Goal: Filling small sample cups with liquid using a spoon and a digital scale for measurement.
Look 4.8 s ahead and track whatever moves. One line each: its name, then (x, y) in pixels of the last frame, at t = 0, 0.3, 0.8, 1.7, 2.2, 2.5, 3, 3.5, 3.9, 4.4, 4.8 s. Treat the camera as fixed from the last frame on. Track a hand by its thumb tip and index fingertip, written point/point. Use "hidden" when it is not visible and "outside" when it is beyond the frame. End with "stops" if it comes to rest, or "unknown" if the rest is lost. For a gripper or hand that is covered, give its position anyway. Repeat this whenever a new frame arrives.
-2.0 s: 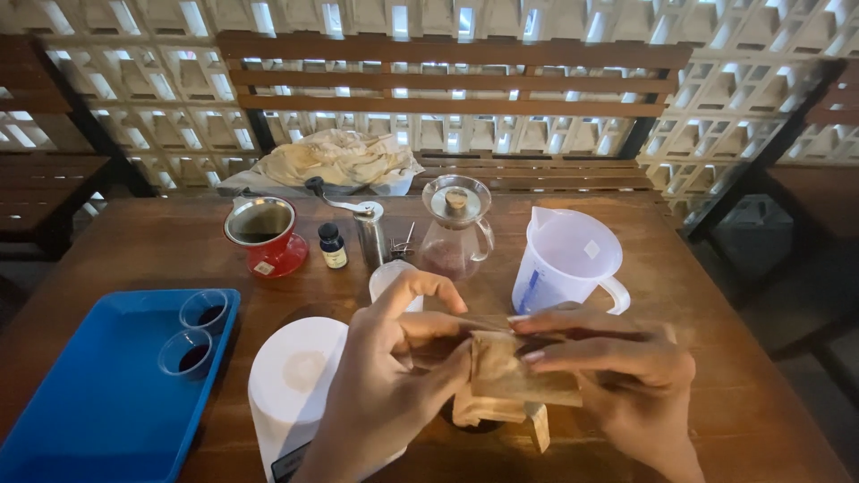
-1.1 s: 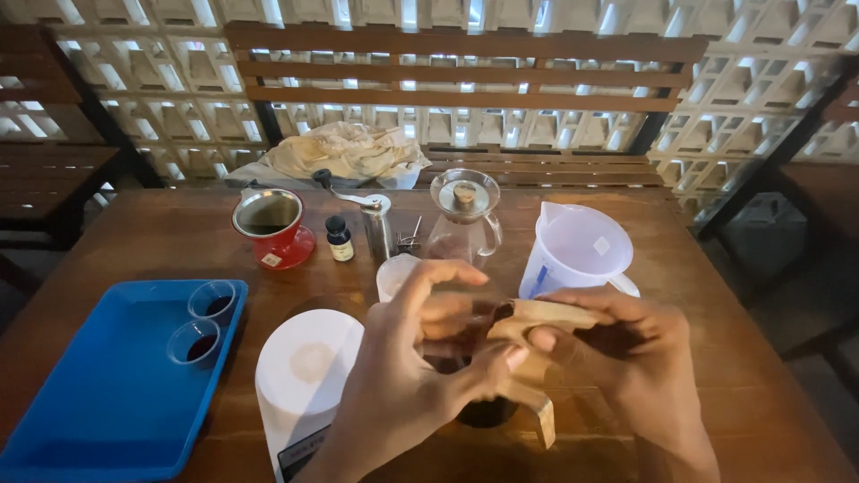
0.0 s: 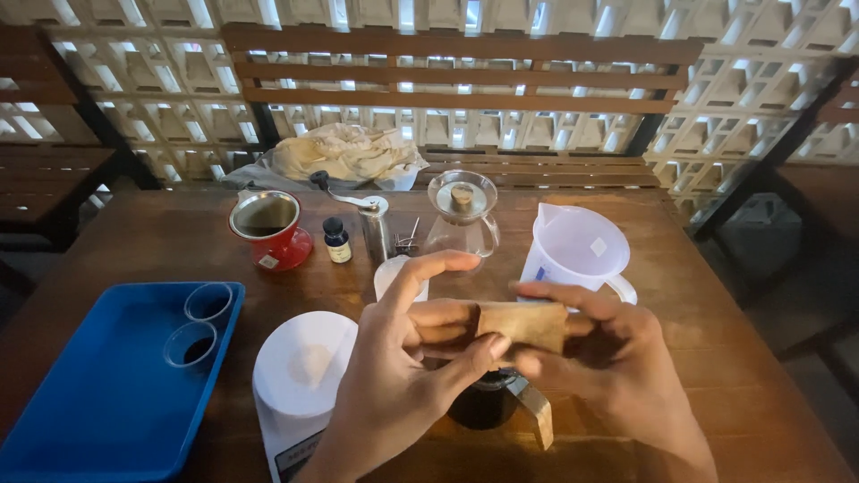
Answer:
folded brown paper filter: (521, 327) (518, 325) (538, 336) (604, 308) (587, 309) (508, 339) (505, 365) (511, 358) (520, 354) (511, 360) (500, 336)
empty clear plastic sample cup: (399, 275) (399, 275) (399, 275) (398, 282) (420, 277) (468, 332) (481, 359) (498, 334) (519, 339) (505, 329) (490, 321)
left hand: (508, 345)/(482, 265) (512, 356)/(490, 279) (513, 355)/(520, 340) (387, 304)/(392, 325) (413, 312)/(420, 280) (461, 362)/(489, 292) (481, 397)/(511, 314) (487, 354)/(502, 291) (513, 391)/(528, 291) (492, 329)/(514, 290) (476, 303)/(503, 283)
right hand: (518, 368)/(509, 294) (519, 344)/(524, 317) (522, 353)/(510, 329) (590, 323)/(598, 295) (575, 319)/(581, 296) (524, 350)/(512, 326) (528, 389)/(483, 369) (511, 395)/(496, 399) (547, 380)/(537, 408) (520, 384)/(498, 376) (524, 350)/(495, 340)

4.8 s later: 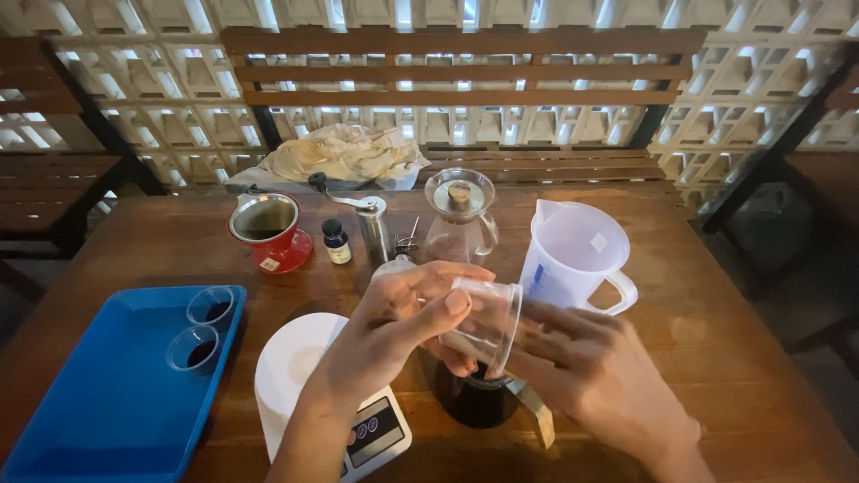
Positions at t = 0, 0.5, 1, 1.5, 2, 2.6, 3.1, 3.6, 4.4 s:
folded brown paper filter: (494, 335) (489, 336) (500, 340) (491, 342) (484, 394) (468, 347) (457, 392) (492, 363) (451, 370)
empty clear plastic sample cup: (481, 322) (484, 323) (499, 323) (469, 335) (473, 379) (441, 351) (446, 373) (458, 381) (442, 356)
left hand: (465, 304)/(495, 282) (477, 347)/(493, 281) (486, 362)/(504, 292) (413, 320)/(471, 261) (462, 369)/(427, 342) (436, 313)/(482, 282) (413, 386)/(454, 316) (400, 378)/(501, 314) (383, 345)/(469, 312)
right hand: (518, 349)/(489, 340) (502, 384)/(483, 395) (532, 365)/(493, 389) (504, 381)/(490, 372) (474, 438)/(482, 455) (487, 390)/(446, 370) (463, 436)/(429, 404) (499, 442)/(464, 394) (465, 392)/(422, 365)

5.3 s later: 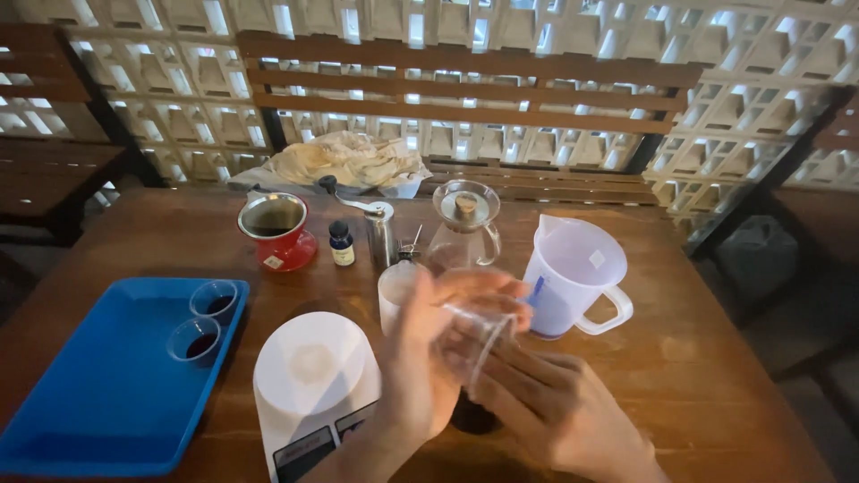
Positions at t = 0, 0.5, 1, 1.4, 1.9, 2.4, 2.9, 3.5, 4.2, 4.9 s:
folded brown paper filter: (486, 349) (472, 380) (516, 372) (469, 390) (510, 378) (474, 390) (492, 369) (476, 401) (489, 382) (498, 413)
empty clear plastic sample cup: (472, 343) (473, 361) (480, 373) (466, 380) (506, 357) (474, 369) (491, 344) (480, 377) (483, 377) (494, 392)
left hand: (420, 276)/(498, 276) (442, 335)/(458, 322) (466, 349)/(521, 322) (415, 355)/(493, 340) (450, 433)/(530, 322) (425, 378)/(509, 319) (472, 332)/(491, 272) (438, 414)/(494, 325) (456, 318)/(526, 320) (492, 463)/(510, 373)
right hand: (490, 402)/(464, 370) (483, 411)/(441, 374) (531, 434)/(501, 401) (485, 424)/(439, 407) (530, 385)/(485, 374) (496, 414)/(443, 386) (511, 391)/(481, 375) (498, 435)/(449, 411) (514, 421)/(457, 392) (496, 477)/(459, 433)

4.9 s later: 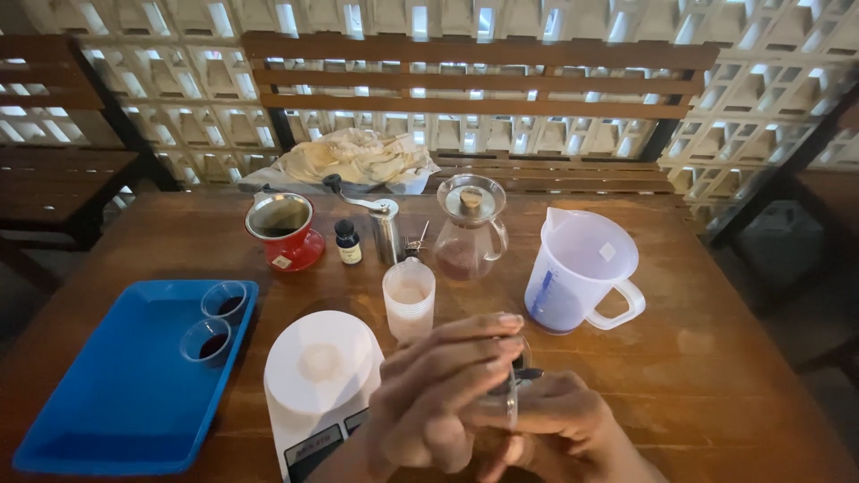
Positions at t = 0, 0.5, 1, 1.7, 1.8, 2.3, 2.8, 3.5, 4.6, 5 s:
folded brown paper filter: (494, 409) (487, 377) (488, 371) (562, 323) (524, 331) (475, 329) (573, 294) (509, 311) (570, 313) (609, 285)
empty clear plastic sample cup: (486, 389) (480, 378) (481, 355) (445, 349) (433, 336) (442, 348) (513, 314) (470, 299) (443, 268) (502, 284)
left hand: (482, 462)/(504, 370) (444, 332)/(516, 313) (492, 440)/(483, 307) (414, 381)/(463, 294) (422, 443)/(416, 290) (437, 354)/(422, 210) (516, 328)/(485, 274) (434, 269)/(482, 266) (440, 258)/(456, 242) (529, 309)/(481, 225)
right hand: (490, 475)/(455, 430) (486, 429)/(463, 398) (523, 358)/(472, 368) (571, 346)/(557, 325) (550, 395)/(505, 343) (467, 402)/(473, 335) (571, 326)/(555, 278) (505, 360)/(504, 301) (604, 358)/(558, 315) (637, 280)/(602, 273)

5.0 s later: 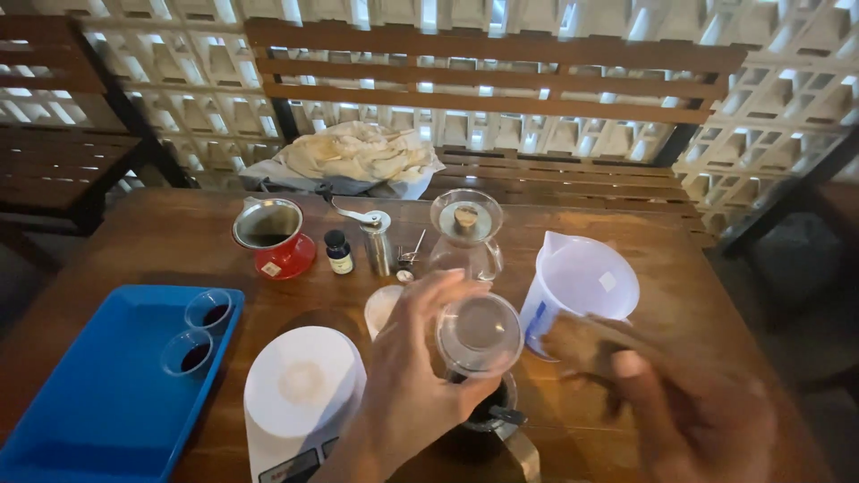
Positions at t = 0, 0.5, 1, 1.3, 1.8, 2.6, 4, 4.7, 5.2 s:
folded brown paper filter: (593, 349) (491, 342) (473, 362) (497, 366) (510, 368) (492, 375) (602, 325) (491, 342) (555, 408)
empty clear plastic sample cup: (478, 335) (473, 347) (454, 359) (485, 353) (493, 369) (488, 382) (453, 316) (450, 332) (447, 341)
left hand: (508, 362)/(457, 272) (488, 381)/(470, 271) (440, 377)/(481, 301) (459, 367)/(507, 307) (496, 401)/(520, 309) (476, 386)/(529, 319) (497, 353)/(462, 247) (431, 339)/(465, 288) (413, 342)/(464, 287)
right hand: (624, 349)/(588, 332) (507, 376)/(498, 351) (467, 356)/(459, 368) (482, 370)/(466, 368) (522, 376)/(497, 362) (501, 386)/(486, 385) (633, 321)/(577, 301) (501, 408)/(489, 362) outside/(569, 438)

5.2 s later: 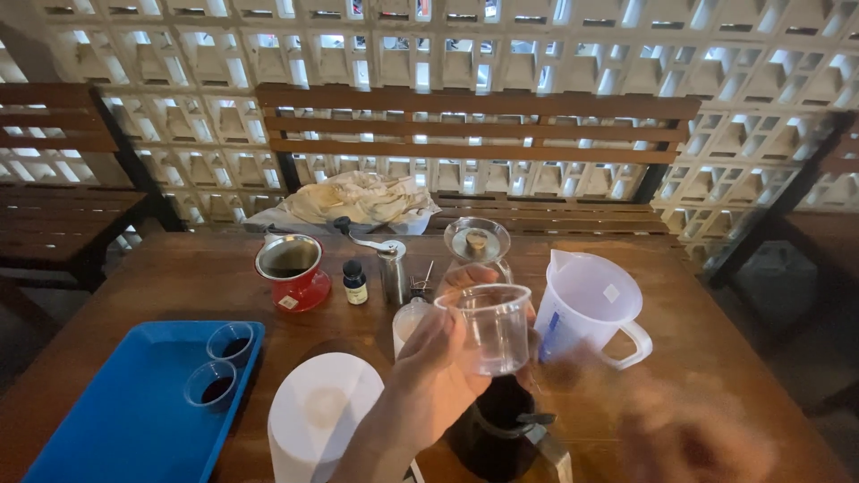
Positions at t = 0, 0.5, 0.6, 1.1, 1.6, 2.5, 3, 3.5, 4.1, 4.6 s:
folded brown paper filter: (591, 373) (561, 335) (569, 337) (586, 335) (583, 336) (649, 303) (580, 352) (555, 377) (631, 357) (620, 399)
empty clear plastic sample cup: (486, 327) (506, 334) (510, 335) (523, 336) (512, 313) (529, 341) (530, 341) (526, 353) (516, 345) (426, 324)
left hand: (460, 325)/(495, 283) (507, 366)/(509, 277) (518, 363)/(515, 276) (540, 384)/(522, 281) (476, 314)/(535, 289) (515, 364)/(520, 265) (541, 354)/(525, 261) (539, 355)/(539, 280) (513, 366)/(528, 281) (459, 377)/(411, 278)
right hand: (631, 439)/(606, 399) (562, 357)/(576, 327) (568, 355)/(580, 327) (580, 352)/(578, 332) (590, 355)/(598, 327) (675, 327)/(659, 288) (588, 365)/(561, 364) (576, 377)/(542, 401) (658, 341)/(620, 334) (606, 390)/(602, 401)

